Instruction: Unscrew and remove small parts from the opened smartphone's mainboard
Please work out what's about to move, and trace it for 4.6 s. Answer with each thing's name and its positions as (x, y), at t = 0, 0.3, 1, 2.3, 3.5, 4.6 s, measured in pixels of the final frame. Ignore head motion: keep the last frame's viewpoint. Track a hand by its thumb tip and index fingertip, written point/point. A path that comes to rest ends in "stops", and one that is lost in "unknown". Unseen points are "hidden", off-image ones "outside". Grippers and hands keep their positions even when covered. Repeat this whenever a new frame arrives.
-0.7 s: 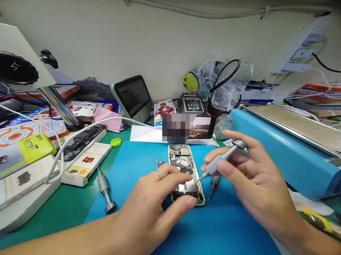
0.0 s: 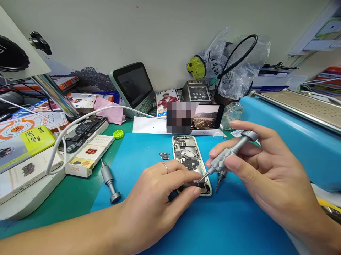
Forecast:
gray precision screwdriver: (228, 155) (227, 156) (226, 158) (231, 158) (240, 156) (227, 164)
left hand: (198, 187)/(207, 181) (197, 186)/(208, 188) (197, 186)/(211, 194) (197, 186)/(203, 199) (194, 187)/(200, 189) (206, 221)/(211, 192)
right hand: (225, 152)/(230, 122) (221, 152)/(227, 124) (221, 156)/(225, 127) (223, 157)/(231, 127) (227, 157)/(243, 119) (218, 172)/(222, 144)

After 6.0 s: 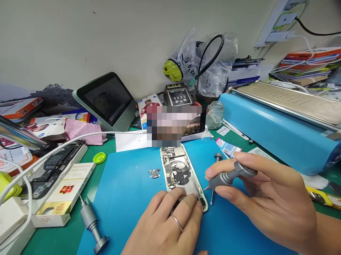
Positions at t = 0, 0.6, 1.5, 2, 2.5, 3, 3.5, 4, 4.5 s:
gray precision screwdriver: (229, 177) (226, 179) (226, 180) (226, 180) (224, 178) stops
left hand: (213, 243)/(205, 203) (216, 248)/(205, 206) (197, 225)/(203, 203) (200, 227)/(204, 204) (196, 223)/(204, 205) (200, 226)/(204, 204) (218, 247)/(203, 204) (219, 246)/(204, 203) (210, 236)/(203, 204)
right hand: (217, 184)/(234, 155) (217, 187)/(231, 157) (216, 185)/(222, 157) (218, 183)/(221, 157) (215, 179)/(215, 156) unknown

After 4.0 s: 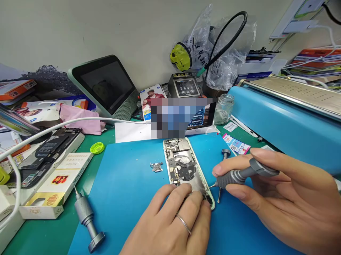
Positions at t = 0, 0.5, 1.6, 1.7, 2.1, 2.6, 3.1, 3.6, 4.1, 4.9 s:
gray precision screwdriver: (241, 176) (242, 176) (240, 177) (240, 177) (238, 179) (232, 182) (232, 184) stops
left hand: (235, 252)/(212, 202) (224, 240)/(211, 202) (235, 252)/(212, 202) (232, 247)/(211, 202) (230, 247)/(213, 204) (230, 243)/(212, 203) (232, 246)/(211, 203) (229, 246)/(212, 204) (229, 241)/(211, 203) (229, 243)/(211, 205)
right hand: (226, 179)/(244, 147) (229, 179)/(252, 146) (227, 179)/(244, 149) (227, 179)/(245, 148) (224, 184)/(243, 154) (221, 185)/(233, 158) (222, 191)/(236, 162) (231, 190)/(236, 165) (233, 189)/(238, 165) (233, 183)/(238, 160)

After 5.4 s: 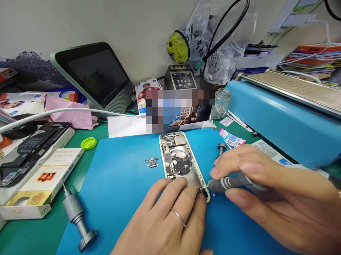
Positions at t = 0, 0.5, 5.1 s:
gray precision screwdriver: (233, 183) (235, 183) (242, 170)
left hand: (227, 236)/(209, 197) (226, 237)/(207, 195) (202, 228)/(195, 197)
right hand: (227, 182)/(237, 163) (229, 180)/(243, 167) (229, 176)/(229, 164)

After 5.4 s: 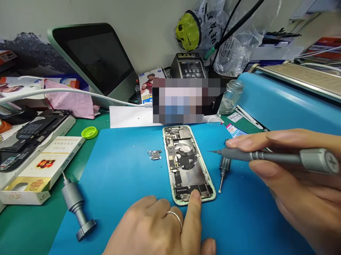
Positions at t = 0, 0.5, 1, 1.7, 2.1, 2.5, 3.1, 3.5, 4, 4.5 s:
gray precision screwdriver: (265, 157) (242, 134) (253, 137) hidden hidden (255, 162) (269, 161) (275, 168) hidden (273, 168)
right hand: (248, 154)/(261, 133) (234, 133)/(234, 120) (241, 136)/(247, 117) unknown

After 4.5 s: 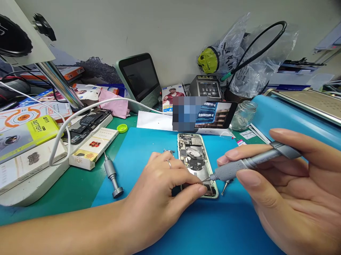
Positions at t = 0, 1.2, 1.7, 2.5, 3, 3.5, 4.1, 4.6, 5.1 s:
gray precision screwdriver: (249, 163) (247, 160) (248, 160) (247, 159) (246, 158) stops
left hand: (206, 185)/(204, 195) (204, 184)/(204, 193) (199, 178)/(201, 194) (195, 176)/(197, 193) (194, 176)/(198, 192) (194, 177)/(199, 193) (196, 179)/(200, 191) (195, 180)/(202, 190) (195, 179)/(202, 188)
right hand: (229, 162)/(262, 130) (232, 162)/(268, 128) (230, 161)/(262, 128) (230, 159)/(261, 125) (230, 161)/(263, 126) (227, 161)/(261, 127) (228, 160)/(262, 124) (223, 158)/(249, 126) (225, 158)/(249, 125)

